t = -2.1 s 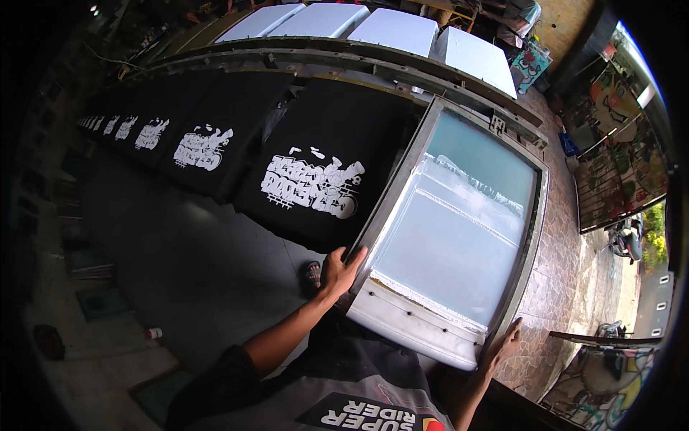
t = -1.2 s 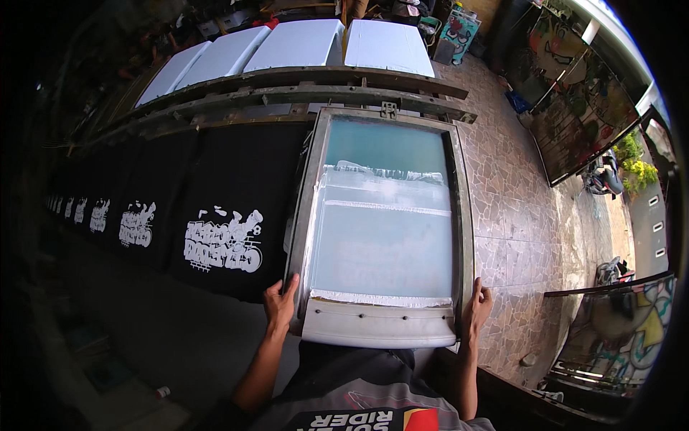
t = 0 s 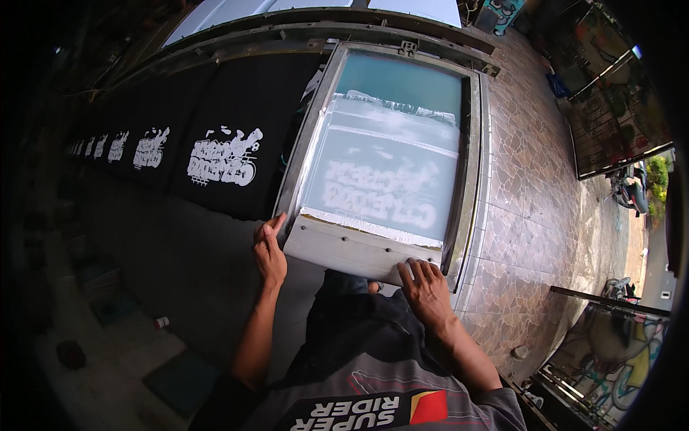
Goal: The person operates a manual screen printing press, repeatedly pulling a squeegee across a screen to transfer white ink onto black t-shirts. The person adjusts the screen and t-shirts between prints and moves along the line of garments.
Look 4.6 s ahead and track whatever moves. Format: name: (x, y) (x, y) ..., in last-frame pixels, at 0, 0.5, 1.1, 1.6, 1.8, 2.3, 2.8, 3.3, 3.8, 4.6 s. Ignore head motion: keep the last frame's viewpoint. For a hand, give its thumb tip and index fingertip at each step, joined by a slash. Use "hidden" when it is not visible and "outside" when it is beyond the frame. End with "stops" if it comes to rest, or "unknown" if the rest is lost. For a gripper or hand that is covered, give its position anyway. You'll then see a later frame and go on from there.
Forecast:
aluminum-handled squeegee: (364, 250) (370, 230) (375, 234) (398, 127) (393, 153) (370, 253) (376, 247) (371, 250) (370, 257) (369, 244)
left hand: (273, 224)/(284, 214) (325, 229)/(329, 208) (313, 223)/(324, 216) (352, 123)/(352, 112) (337, 150)/(345, 136) (316, 248)/(325, 235) (313, 240)/(326, 227) (311, 246)/(325, 231) (315, 248)/(323, 236) (302, 237)/(316, 225)
right hand: (406, 284)/(401, 262) (428, 247)/(427, 232) (440, 250)/(438, 246) (450, 140)/(453, 136) (449, 168)/(451, 165) (432, 274)/(432, 263) (438, 265)/(436, 254) (432, 273)/(432, 263) (430, 277)/(430, 267) (434, 264)/(434, 250)

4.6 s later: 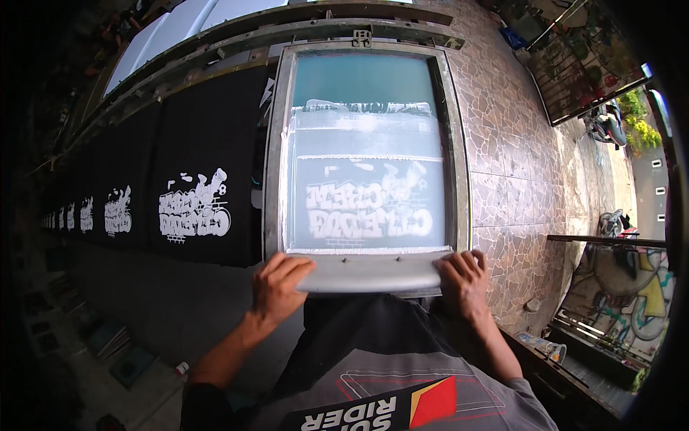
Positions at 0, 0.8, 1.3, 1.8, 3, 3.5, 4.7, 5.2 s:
metal-framed printing screen: (366, 167) (366, 167) (366, 167) (366, 167) (446, 168) (536, 185) (533, 73) (514, 34)
aluminum-handled squeegee: (371, 272) (374, 177) (372, 246) (367, 280) (438, 286) (517, 276) (551, 136) (552, 81)
left hand: (300, 280)/(312, 265) (306, 187)/(321, 173) (304, 253)/(315, 240) (307, 285)/(291, 261) (358, 227)/(352, 247) (502, 215)/(483, 220) (518, 74)/(504, 88) (515, 29)/(505, 44)
right hand: (441, 274)/(438, 261) (436, 182)/(438, 176) (440, 249)/(435, 239) (431, 301)/(439, 269) (539, 245)/(533, 240) (581, 268)/(581, 260) (578, 101)/(573, 109) (568, 53)/(566, 58)

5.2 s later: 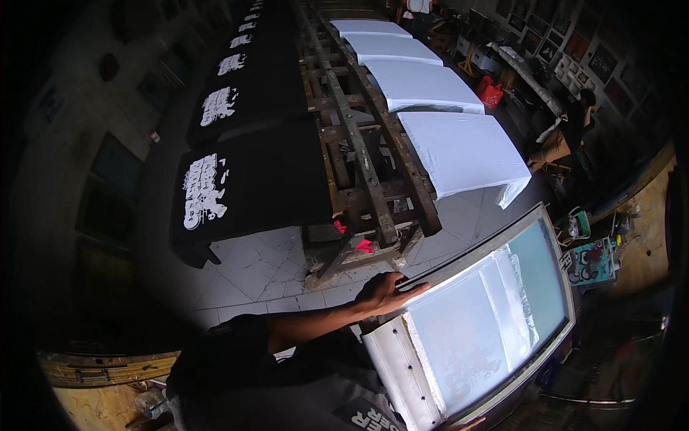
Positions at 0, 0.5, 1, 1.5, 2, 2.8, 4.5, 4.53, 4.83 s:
metal-framed printing screen: (479, 321) (519, 273) (548, 218) (556, 184) (573, 152) (547, 99) (481, 60) (479, 59) (467, 55)
aluminum-handled squeegee: (405, 374) (473, 350) (518, 280) (543, 233) (573, 195) (561, 128) (500, 77) (498, 75) (485, 69)
left hand: (427, 290)/(409, 290) (469, 270)/(448, 278) (519, 203)/(501, 221) (533, 166)/(519, 179) (550, 146)/(541, 161) (530, 102)/(527, 113) (473, 64)/(475, 73) (471, 63)/(473, 72) (458, 58)/(460, 67)
right hand: (490, 402)/(486, 402) (549, 356)/(538, 358) (570, 302)/(572, 300) (580, 259)/(585, 262) (600, 201)/(598, 209) (582, 124)/(582, 134) (509, 72)/(511, 78) (508, 71)/(509, 77) (495, 65)/(496, 71)

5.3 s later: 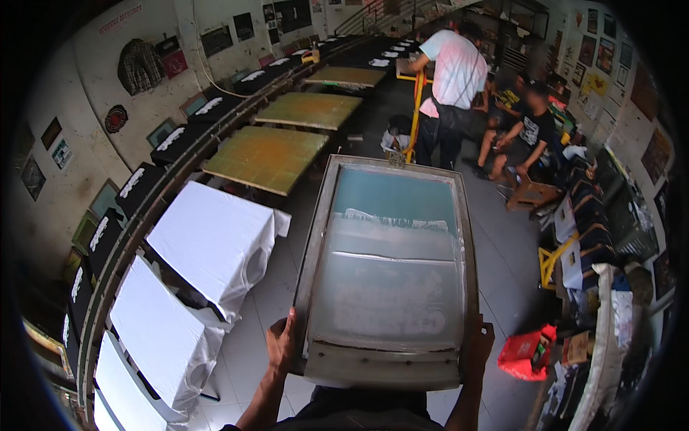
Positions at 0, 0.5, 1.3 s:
metal-framed printing screen: (390, 267) (340, 199) (278, 157)
aluminum-handled squeegee: (383, 365) (370, 271) (322, 188)
left hand: (291, 312)/(287, 337) (274, 262)/(278, 288) (256, 202)/(265, 222)
right hand: (479, 317)/(475, 327) (426, 206)/(431, 218) (342, 140)/(350, 150)

